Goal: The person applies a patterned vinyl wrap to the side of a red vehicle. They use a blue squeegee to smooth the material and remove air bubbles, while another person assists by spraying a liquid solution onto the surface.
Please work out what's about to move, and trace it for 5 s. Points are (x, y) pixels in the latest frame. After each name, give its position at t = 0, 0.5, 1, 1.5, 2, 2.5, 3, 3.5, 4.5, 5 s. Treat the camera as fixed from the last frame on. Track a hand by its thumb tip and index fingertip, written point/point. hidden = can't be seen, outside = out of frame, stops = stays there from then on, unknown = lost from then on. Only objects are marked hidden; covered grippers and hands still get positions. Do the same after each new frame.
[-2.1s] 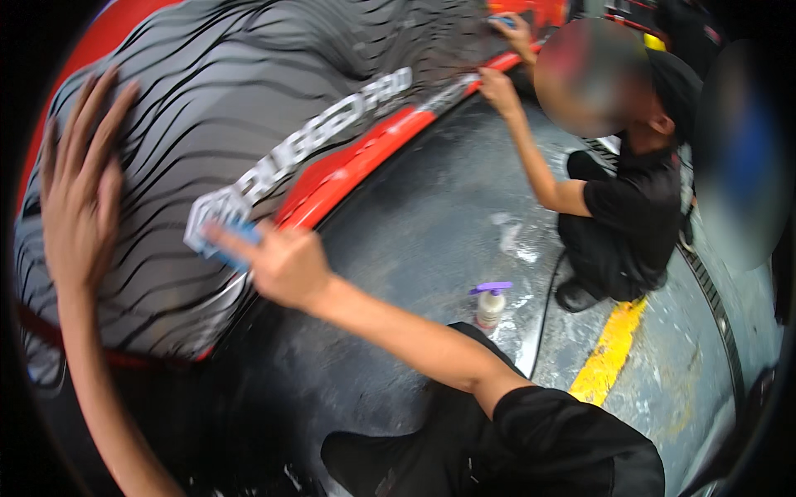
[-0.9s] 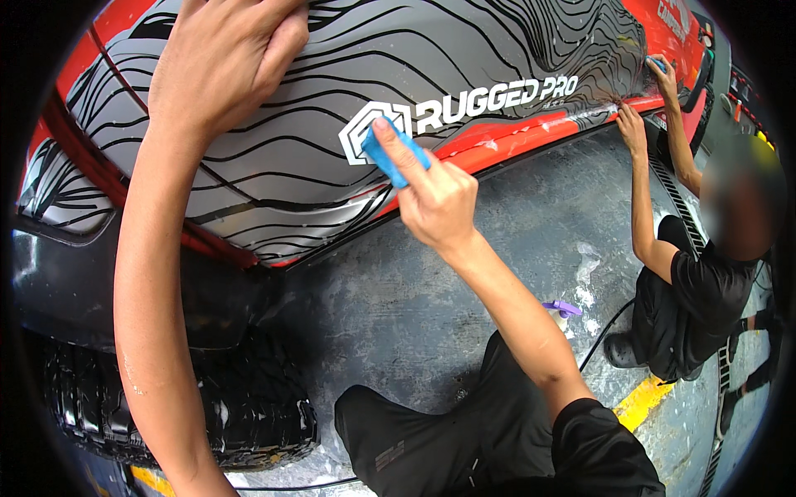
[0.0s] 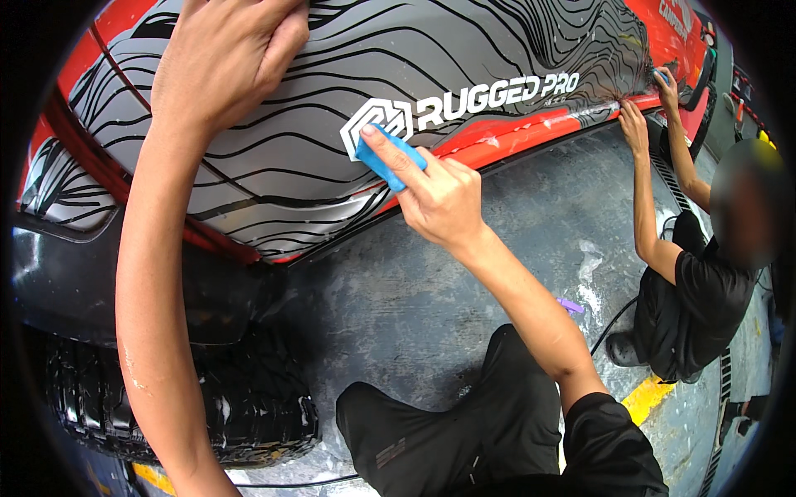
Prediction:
blue squeegee: (389, 158) (388, 150) (410, 144) (402, 144) (397, 141) (394, 130) (385, 133) (367, 142) (414, 146) (421, 145)
right hand: (412, 171)/(377, 124) (402, 172)/(358, 129) (421, 165)/(392, 115) (408, 171)/(382, 119) (406, 163)/(384, 112) (397, 156)/(382, 103) (390, 160)/(388, 104) (375, 168)/(363, 112) (429, 164)/(405, 116) (433, 158)/(407, 111)

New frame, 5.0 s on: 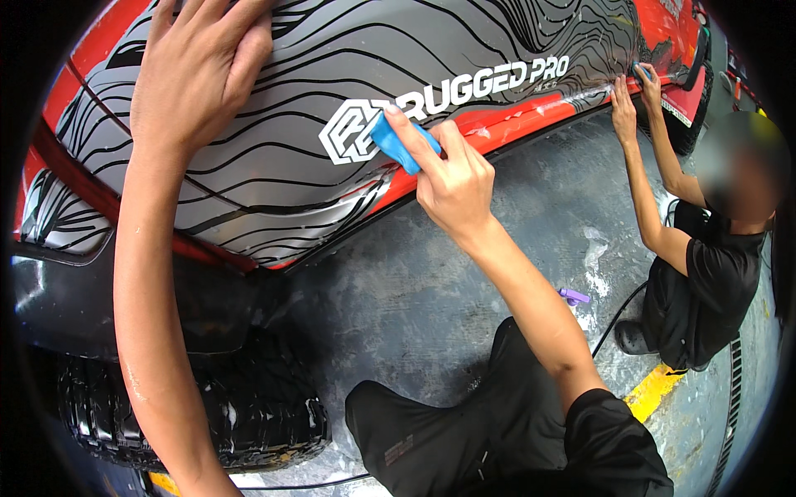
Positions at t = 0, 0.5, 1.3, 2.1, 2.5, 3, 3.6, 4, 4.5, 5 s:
blue squeegee: (404, 142) (416, 133) (395, 140) (397, 149) (400, 147) (400, 141) (391, 148) (370, 171) (372, 167) (357, 179)
right hand: (419, 154)/(386, 108) (440, 134)/(384, 112) (420, 143)/(375, 118) (419, 149)/(379, 123) (418, 153)/(378, 124) (418, 150)/(379, 120) (409, 158)/(368, 126) (391, 177)/(350, 150) (399, 173)/(356, 141) (386, 184)/(332, 158)

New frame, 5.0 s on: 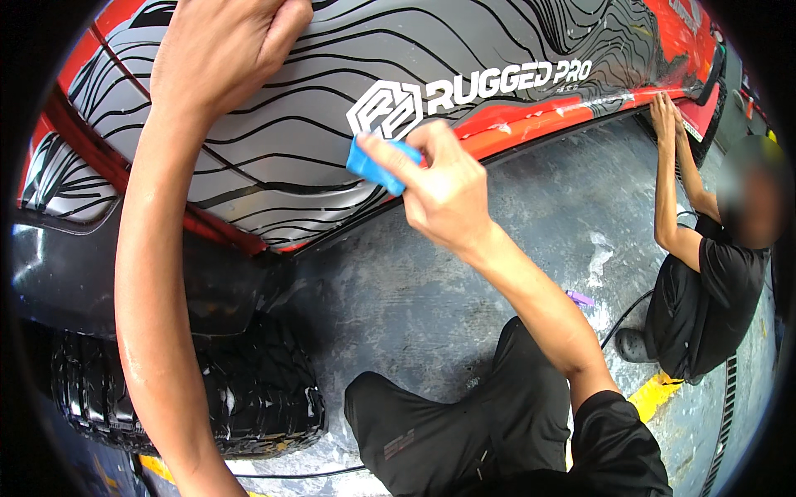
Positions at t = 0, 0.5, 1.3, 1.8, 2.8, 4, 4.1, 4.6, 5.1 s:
blue squeegee: (382, 163) (365, 170) (435, 135) (447, 134) (451, 123) (441, 124) (439, 118) stops
right hand: (409, 170)/(359, 138) (385, 174)/(335, 147) (457, 146)/(436, 102) (458, 154)/(438, 109) (458, 140)/(448, 92) (458, 139)/(427, 97) (457, 137)/(428, 95) (452, 133)/(419, 92) (455, 135)/(418, 94)

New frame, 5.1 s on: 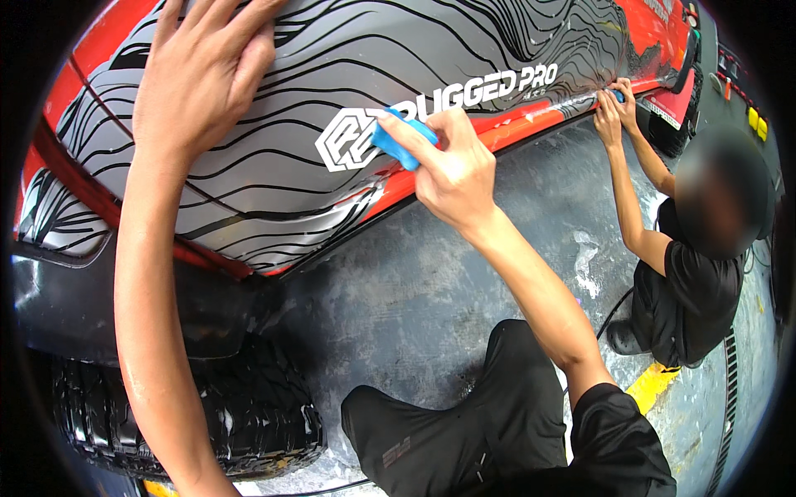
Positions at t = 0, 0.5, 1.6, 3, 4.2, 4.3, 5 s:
blue squeegee: (403, 138) (400, 139) (380, 147) (462, 148) (477, 159) (469, 163) (467, 204)
left hand: (261, 32)/outside (259, 31)/outside (267, 33)/outside (454, 171)/(424, 142) (473, 145)/(485, 160) (487, 164)/(490, 172) (475, 218)/(446, 228)
right hand: (422, 153)/(383, 118) (419, 154)/(383, 118) (399, 160)/(376, 117) (467, 155)/(455, 131) (473, 144)/(467, 127) (479, 144)/(474, 126) (474, 208)/(469, 210)

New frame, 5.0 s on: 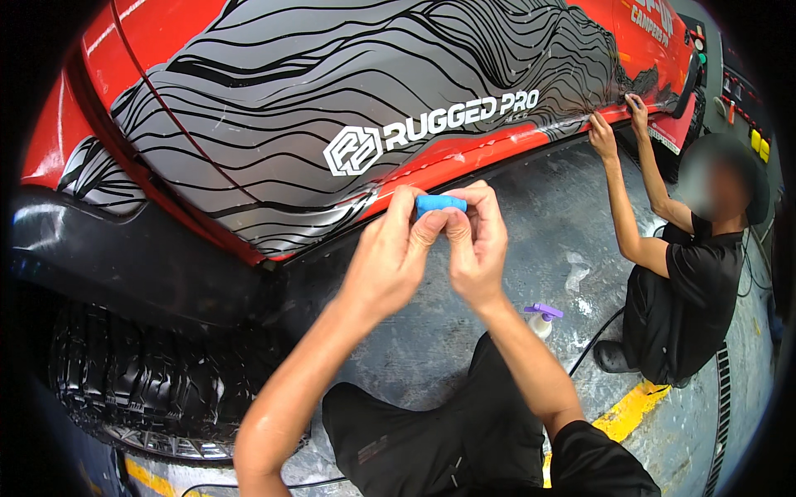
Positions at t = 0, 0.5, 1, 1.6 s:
blue squeegee: (440, 205) (417, 264) (406, 235) (408, 218)
left hand: (444, 215)/(423, 224) (417, 217)/(416, 247) (397, 228)/(382, 251) (395, 226)/(374, 236)
right hand: (445, 208)/(443, 211) (432, 223)/(420, 253) (392, 253)/(395, 249) (403, 226)/(400, 222)

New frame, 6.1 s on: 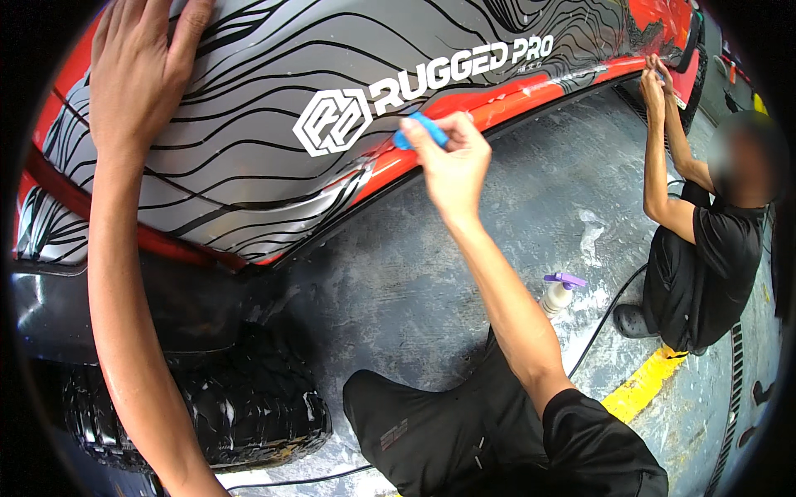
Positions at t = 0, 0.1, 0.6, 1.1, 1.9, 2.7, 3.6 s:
blue squeegee: (420, 133) (438, 134) (438, 118) (437, 117) (423, 116) (409, 126) (389, 128)
right hand: (407, 122)/(422, 131) (423, 123)/(433, 129) (430, 112)/(440, 113) (425, 110)/(435, 114) (403, 116)/(412, 99) (388, 113)/(404, 101) (370, 121)/(383, 107)

